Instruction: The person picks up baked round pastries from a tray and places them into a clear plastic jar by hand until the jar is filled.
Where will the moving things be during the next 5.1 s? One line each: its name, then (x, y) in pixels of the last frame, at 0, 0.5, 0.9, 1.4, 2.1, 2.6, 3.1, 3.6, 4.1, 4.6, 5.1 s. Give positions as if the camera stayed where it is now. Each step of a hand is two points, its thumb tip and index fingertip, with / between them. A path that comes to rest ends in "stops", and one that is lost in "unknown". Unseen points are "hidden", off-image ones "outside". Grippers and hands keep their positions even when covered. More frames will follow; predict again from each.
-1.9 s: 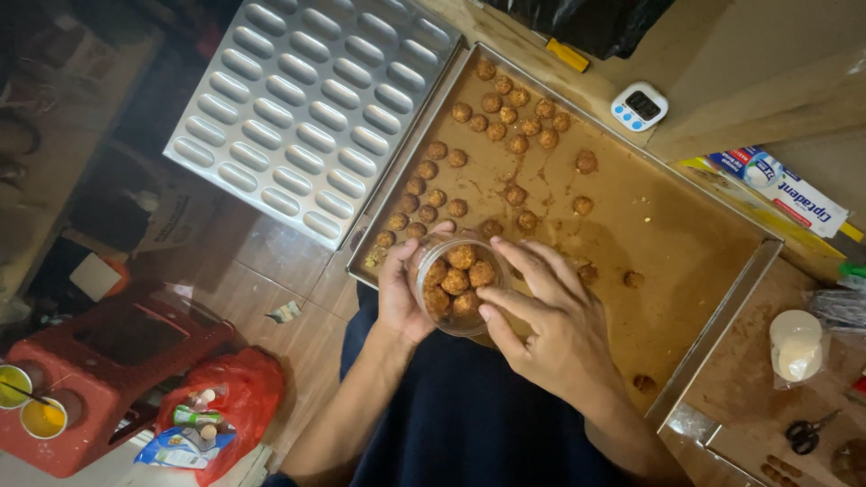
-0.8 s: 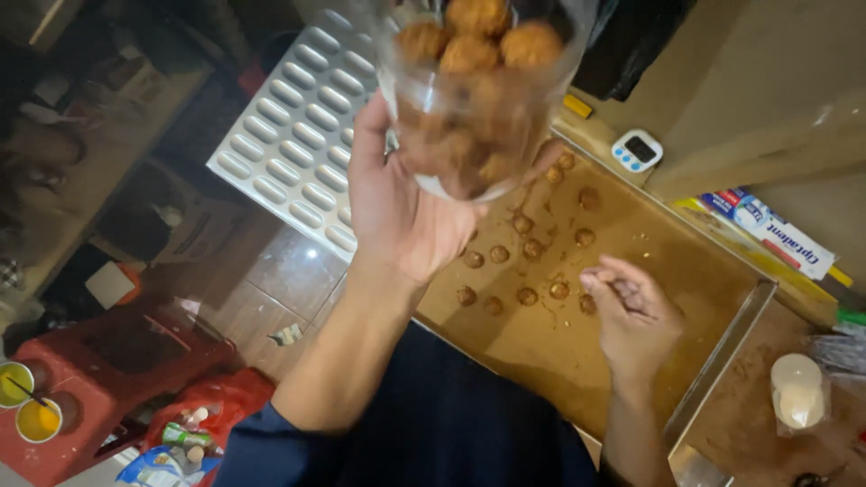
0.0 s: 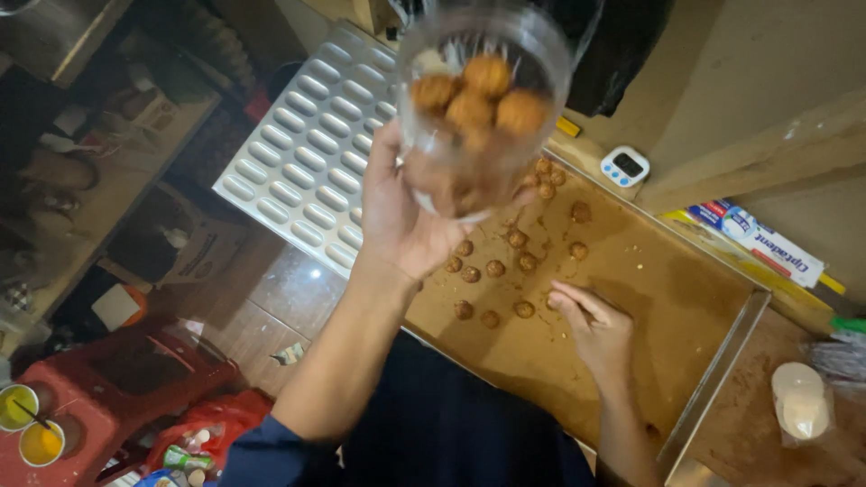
clear plastic jar: (476, 111) (453, 316) (396, 333) (328, 343) (316, 344) (319, 341) (323, 342) (330, 339) stops
left hand: (400, 115)/(485, 94) (415, 267)/(467, 264) (363, 290)/(408, 283) (298, 311)/(347, 291) (293, 314)/(337, 296) (291, 315)/(341, 296) (299, 313)/(345, 297) (316, 307)/(351, 297) (311, 305)/(351, 292) stops
right hand: (559, 299)/(559, 283) (540, 303)/(542, 286) (558, 289)/(560, 274) (550, 268)/(552, 255) (486, 286)/(476, 270) (536, 287)/(531, 272) (641, 296)/(640, 285) (581, 323)/(592, 310) (584, 246)/(594, 228) (574, 223)/(587, 172) (573, 228)/(568, 207)

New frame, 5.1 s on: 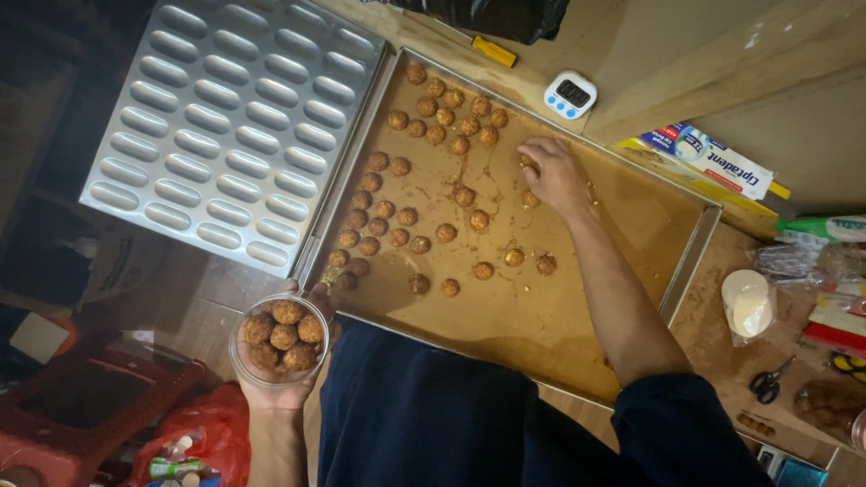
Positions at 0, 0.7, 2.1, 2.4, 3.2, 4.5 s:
left hand: (247, 313)/(292, 287) (248, 312)/(296, 284) (250, 313)/(297, 285) (243, 322)/(291, 291) (239, 323)/(286, 293) (229, 330)/(281, 298)
right hand: (527, 173)/(518, 151) (550, 154)/(539, 144) (520, 157)/(527, 134) (487, 154)/(486, 127) (484, 155)/(488, 126) (382, 220)/(371, 209)

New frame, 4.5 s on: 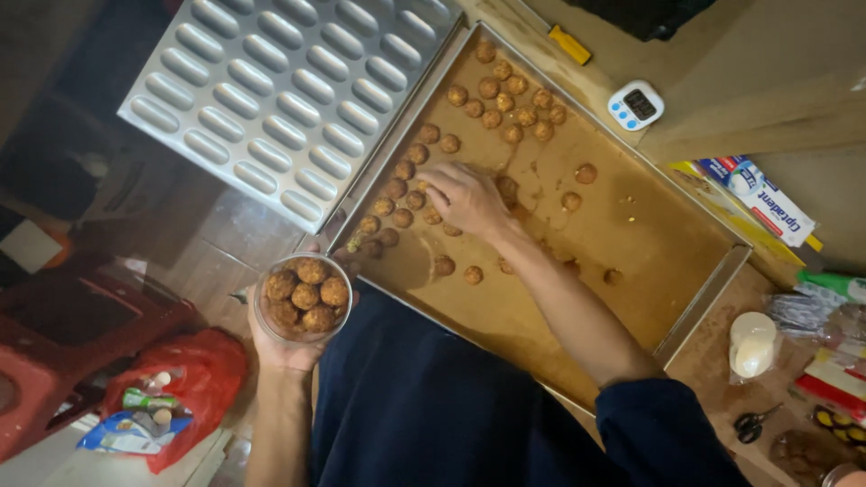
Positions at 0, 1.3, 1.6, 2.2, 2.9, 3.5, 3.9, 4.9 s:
clear plastic jar: (303, 298) (223, 303) (235, 300) (261, 293) (269, 291) (274, 291) (272, 291) (328, 284)
round baked pastry: (387, 237) hidden hidden hidden hidden hidden hidden (427, 237)
left hand: (259, 272)/(316, 249) (173, 290)/(229, 254) (183, 285)/(241, 251) (209, 278)/(268, 246) (223, 274)/(273, 243) (225, 276)/(278, 244) (222, 276)/(276, 246) (275, 261)/(328, 235)
right hand: (427, 189)/(418, 175) (377, 263)/(360, 248) (384, 257)/(367, 242) (389, 244)/(377, 226) (396, 244)/(379, 226) (399, 241)/(380, 226) (400, 249)/(386, 231) (428, 240)/(421, 219)

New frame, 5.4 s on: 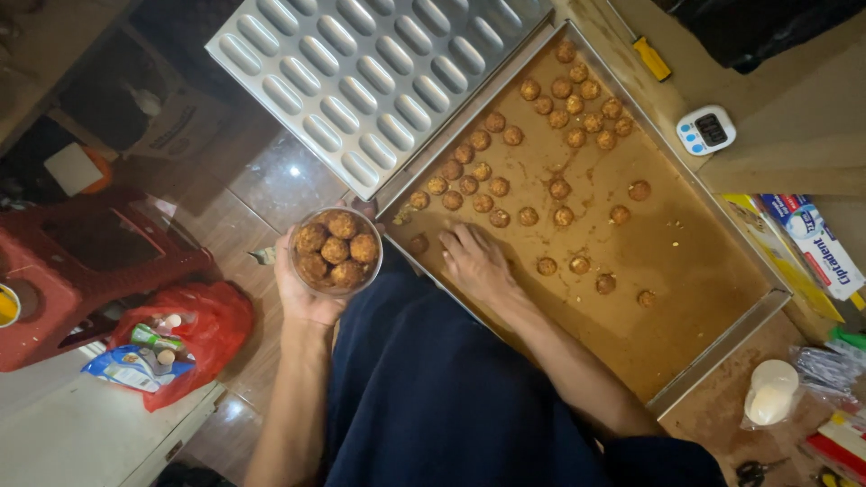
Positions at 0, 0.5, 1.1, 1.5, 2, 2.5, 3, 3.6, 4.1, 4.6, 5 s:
clear plastic jar: (336, 250) (338, 251) (355, 252) (405, 258) (417, 261) (411, 258) (366, 244) (372, 246) (387, 249) (428, 251) (431, 255)
round baked pastry: (418, 243) (416, 245) (451, 222) (454, 238) (424, 262) (410, 256) (364, 242) (371, 244) (386, 249) (431, 252) hidden
left hand: (294, 225)/(344, 203) (297, 225)/(348, 204) (313, 225)/(366, 207) (360, 219)/(408, 208) (381, 221)/(425, 210) (368, 217)/(415, 206) (320, 211)/(372, 197) (326, 214)/(376, 198) (341, 216)/(389, 202) (381, 218)/(416, 204) (394, 223)/(428, 207)
right hand: (446, 251)/(445, 231) (424, 260)/(404, 239) (465, 222)/(450, 209) (464, 253)/(461, 219) (425, 282)/(423, 254) (467, 262)/(471, 233) (460, 254)/(454, 236) (439, 266)/(440, 245) (460, 256)/(456, 240) (463, 252)/(476, 217) (445, 251)/(466, 209)

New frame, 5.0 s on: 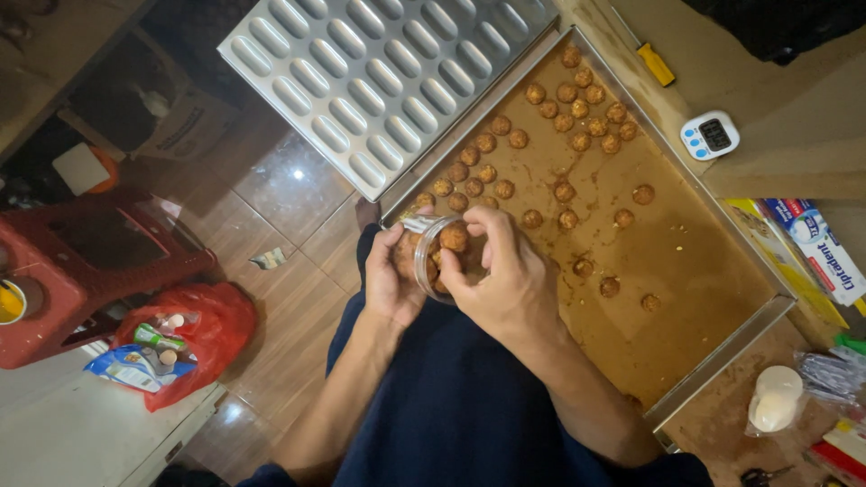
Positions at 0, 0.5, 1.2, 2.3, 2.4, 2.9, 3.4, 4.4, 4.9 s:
clear plastic jar: (433, 257) (433, 258) (435, 261) (434, 258) (434, 258) (434, 258) (426, 250) (364, 240) (363, 243)
round baked pastry: (453, 238) (445, 240) (434, 239) (442, 236) (441, 236) (434, 231) (414, 222) (344, 220) (344, 222)
round baked pastry: hidden hidden (441, 262) hidden hidden (437, 257) (424, 249) (366, 243) (364, 245)
left hand: (397, 225)/(431, 208) (401, 225)/(436, 210) (394, 225)/(436, 212) (400, 227)/(440, 214) (401, 226)/(439, 213) (392, 224)/(437, 210) (382, 217)/(432, 201) (317, 223)/(376, 195) (322, 229)/(369, 201)
right hand: (447, 253)/(468, 212) (440, 249)/(457, 236) (446, 278)/(457, 251) (441, 242)/(456, 226) (441, 242)/(454, 224) (447, 251)/(461, 236) (549, 242)/(546, 229) (544, 236)/(545, 225) (516, 227)/(523, 202)

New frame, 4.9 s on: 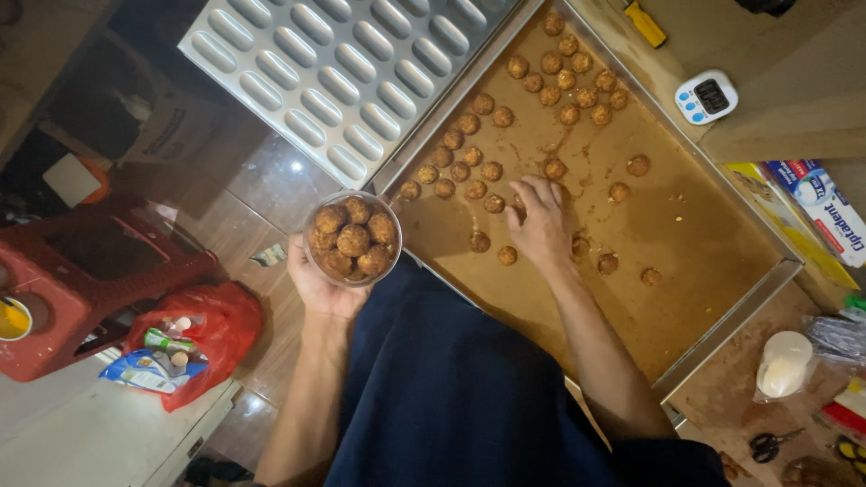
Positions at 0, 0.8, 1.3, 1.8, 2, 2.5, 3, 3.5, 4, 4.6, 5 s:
clear plastic jar: (352, 238) (335, 240) (329, 242) (340, 242) (357, 243) (395, 247) (416, 252) stops
round baked pastry: (330, 218) (310, 222) (305, 224) (316, 223) (333, 224) (376, 225) (403, 229) stops
round baked pastry: (353, 239) (334, 241) (330, 243) (340, 244) (357, 243) (393, 247) (416, 252) stops
round golden pastry: (410, 189) (410, 189) (398, 197) (413, 205) (422, 209) (453, 225) (424, 254) (413, 259) (415, 260) (420, 261) (411, 265)
left hand: (308, 226)/(355, 194) (288, 233)/(336, 195) (287, 236)/(324, 205) (295, 233)/(332, 206) (307, 232)/(345, 208) (342, 227)/(387, 195) (364, 228)/(406, 201) (368, 233)/(410, 206) stops
right hand: (509, 209)/(515, 183) (438, 212)/(424, 193) (412, 203)/(406, 183) (426, 232)/(407, 210) (436, 232)/(425, 222) (484, 227)/(461, 205) (447, 261)/(440, 226) (446, 261)/(432, 225) (445, 264)/(433, 227) (443, 267)/(441, 232) (449, 266)/(433, 229)

